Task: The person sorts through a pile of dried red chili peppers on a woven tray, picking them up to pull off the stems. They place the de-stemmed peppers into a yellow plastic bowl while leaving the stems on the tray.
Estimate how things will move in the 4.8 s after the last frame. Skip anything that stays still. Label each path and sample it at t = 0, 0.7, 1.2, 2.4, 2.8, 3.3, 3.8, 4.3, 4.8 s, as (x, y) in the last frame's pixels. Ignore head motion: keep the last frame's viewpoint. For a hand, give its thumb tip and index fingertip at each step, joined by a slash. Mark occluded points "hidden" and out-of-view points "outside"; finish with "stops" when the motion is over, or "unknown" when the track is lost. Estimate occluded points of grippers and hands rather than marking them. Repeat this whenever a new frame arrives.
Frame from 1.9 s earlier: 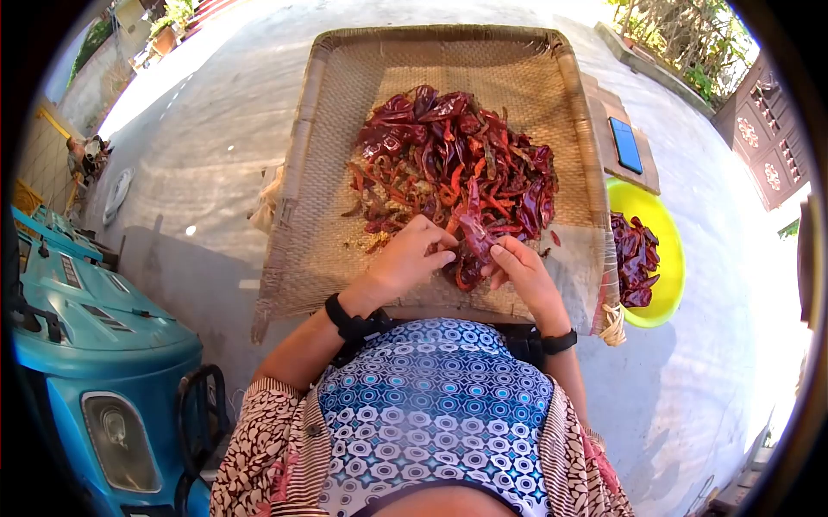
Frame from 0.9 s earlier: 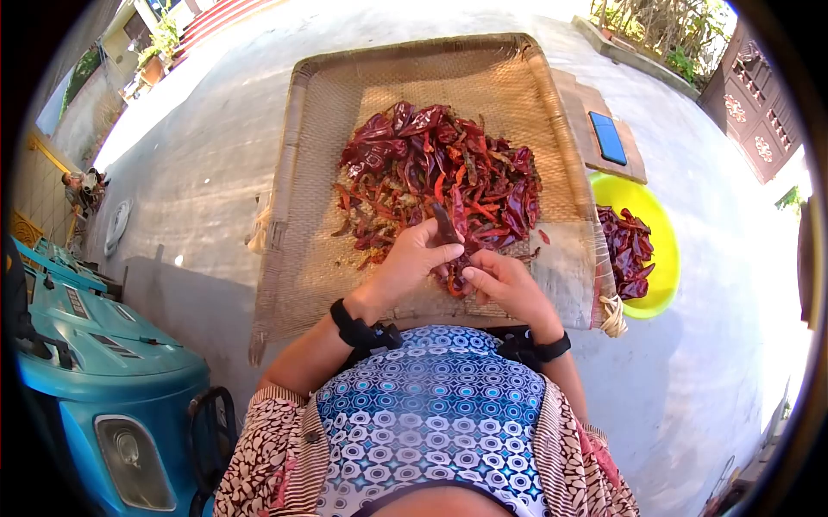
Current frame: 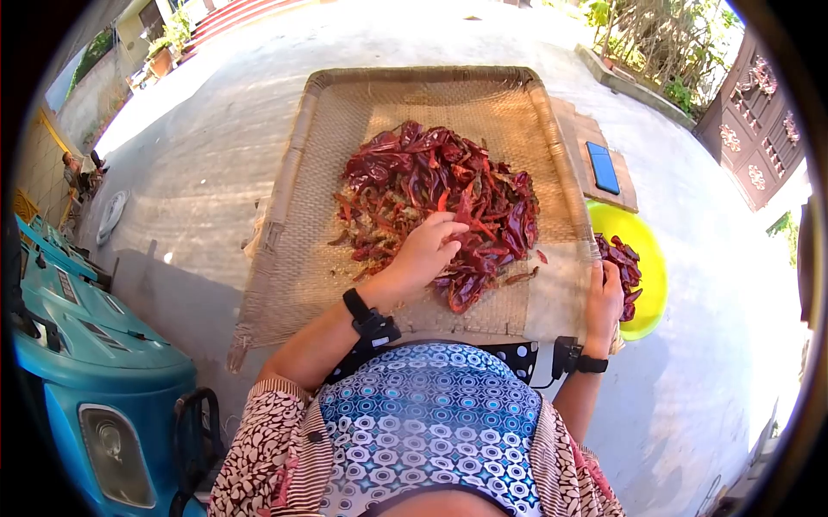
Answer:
bright red dried chili: hidden (441, 234) (458, 240) hidden hidden hidden hidden hidden hidden
dark red dried chili: hidden hidden hidden hidden hidden hidden (399, 202) (423, 200) (462, 179)
left hand: (457, 244)/(464, 231) (436, 234)/(430, 227) (447, 234)/(444, 231) (407, 122)/(392, 124) (438, 164)/(433, 169) (437, 254)/(432, 230) (406, 212)/(401, 197) (408, 205)/(411, 190) (405, 173)/(408, 168)
right hand: (600, 264)/(603, 263) (614, 262)/(617, 259) (586, 261)/(596, 250) (597, 225)/(593, 223) (555, 199)/(555, 193) (443, 144)/(449, 129) (432, 173)/(429, 168) (434, 209)/(435, 190) (467, 188)/(466, 176)

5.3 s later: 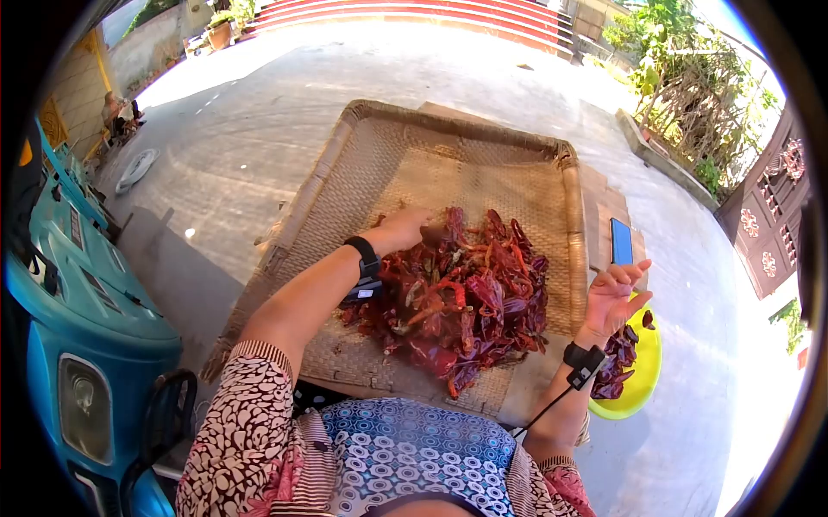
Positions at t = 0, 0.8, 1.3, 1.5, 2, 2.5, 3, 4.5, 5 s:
dark red dried chili: hidden (482, 275) (646, 311) hidden hidden hidden hidden hidden hidden
long red dried chili: hidden hidden hidden (474, 284) (472, 276) (520, 189) hidden hidden hidden
left hand: (420, 230)/(428, 216) (474, 281)/(474, 269) (478, 299)/(482, 278) (469, 287)/(472, 271) (455, 275)/(458, 257) (511, 204)/(504, 202) (480, 260)/(479, 246) (470, 293)/(474, 268) (469, 285)/(475, 279)
right hand: (652, 293)/(648, 261) (492, 280)/(494, 276) (639, 284)/(635, 267) (599, 260)/(579, 244) (525, 272)/(515, 261) (421, 325)/(422, 301) (446, 308)/(441, 311) (508, 295)/(519, 287) (501, 280)/(500, 282)

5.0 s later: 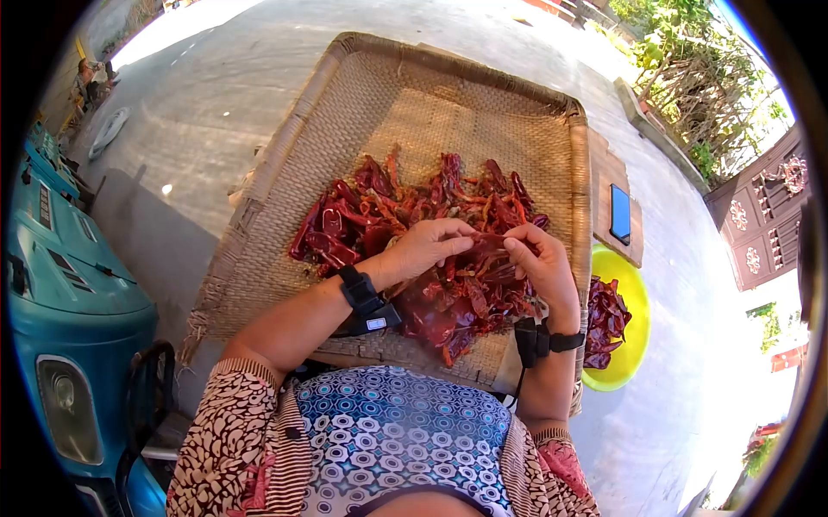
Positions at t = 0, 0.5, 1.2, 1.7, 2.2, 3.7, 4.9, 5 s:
dark red dried chili: (489, 242) (630, 226) hidden hidden hidden hidden hidden hidden
dark red dried chili: hidden hidden (516, 262) (520, 242) hidden hidden hidden hidden
left hand: (470, 245)/(476, 238) (470, 249)/(472, 240) (482, 269)/(485, 247) (478, 241)/(473, 233) (474, 279)/(481, 263) (481, 258)/(482, 222) (397, 180)/(392, 158) (388, 177)/(379, 159)
right hand: (507, 243)/(505, 244) (638, 246)/(626, 243) (521, 282)/(534, 263) (530, 264)/(532, 264) (538, 236)/(547, 223) (520, 255)/(531, 242) (576, 210)/(566, 208) (536, 195)/(543, 185)

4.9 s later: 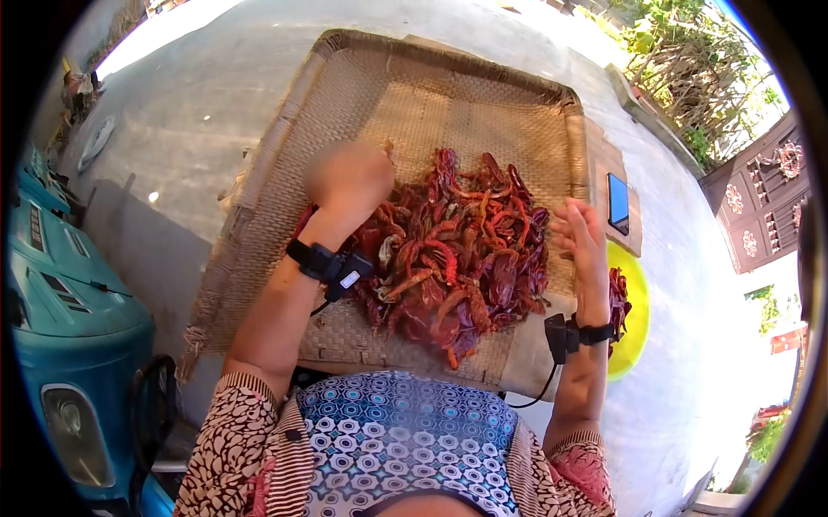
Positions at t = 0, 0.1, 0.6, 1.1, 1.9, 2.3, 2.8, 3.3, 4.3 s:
dark red dried chili: hidden hidden hidden hidden (438, 262) (436, 264) (437, 258) (647, 258) hidden
dark red dried chili: hidden hidden hidden hidden (346, 196) (346, 196) (346, 196) (350, 191) (553, 221)
left hand: (390, 179)/(384, 156) (381, 176)/(371, 158) (382, 195)/(396, 177) (423, 284)/(447, 273) (409, 268)/(437, 247) (418, 277)/(432, 235) (418, 237)/(424, 235) (340, 226)/(347, 212) (369, 191)/(378, 178)
right hand: (576, 204)/(565, 201) (534, 190)/(541, 179) (488, 172)/(492, 157) (434, 180)/(428, 146) (482, 280)/(473, 254) (460, 289)/(459, 259) (456, 285)/(461, 279) (637, 265)/(627, 246) (569, 237)/(554, 233)

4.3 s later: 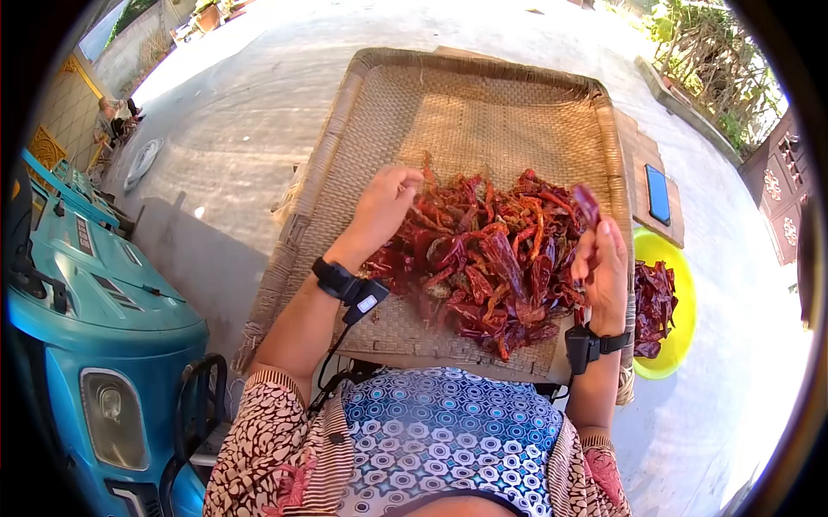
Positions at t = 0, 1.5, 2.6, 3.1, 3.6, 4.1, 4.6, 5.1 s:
dark red dried chili: hidden hidden (392, 249) (505, 255) (640, 213) hidden hidden hidden
dark red dried chili: hidden hidden hidden hidden (375, 224) (432, 219) (524, 243) hidden
long red dried chili: hidden hidden hidden hidden hidden hidden (356, 226) (362, 208)
left hand: (412, 192)/(419, 180) (418, 225)/(408, 214) (379, 251)/(386, 236) (493, 258)/(496, 241) (362, 217)/(374, 205) (430, 228)/(430, 214) (457, 235)/(452, 213) (354, 229)/(343, 206)
right hand: (604, 223)/(590, 221) (667, 243)/(655, 224) (677, 251)/(667, 228) (514, 270)/(516, 242) (658, 237)/(645, 221) (615, 239)/(608, 219) (547, 245)/(543, 238) (684, 279)/(674, 261)

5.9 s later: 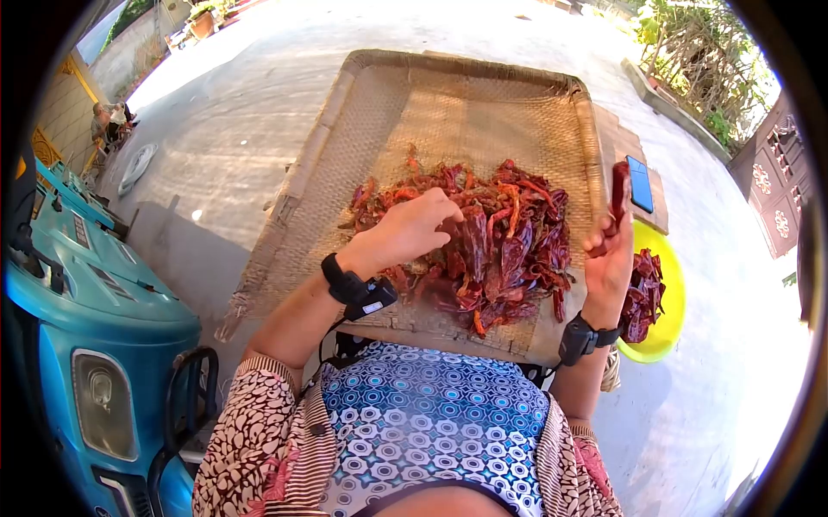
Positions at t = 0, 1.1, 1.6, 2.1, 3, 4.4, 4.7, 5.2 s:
dark red dried chili: hidden (502, 246) (516, 237) hidden hidden hidden hidden hidden
long red dried chili: (475, 242) (476, 239) (482, 245) (493, 214) (647, 220) hidden hidden hidden
long red dried chili: hidden hidden hidden hidden hidden (522, 250) (542, 261) (552, 222)
left hand: (446, 232)/(456, 217) (461, 228)/(476, 206) (470, 237)/(475, 215) (476, 206)/(470, 203) (471, 303)/(472, 278) (494, 255)/(518, 244) (506, 252)/(518, 238) (497, 220)/(500, 202)
right hand: (629, 216)/(612, 207) (554, 224)/(552, 219) (509, 246)/(514, 224) (655, 236)/(640, 218) (647, 237)/(638, 227) (662, 244)/(641, 221) (619, 223)/(606, 210) (571, 223)/(564, 215)

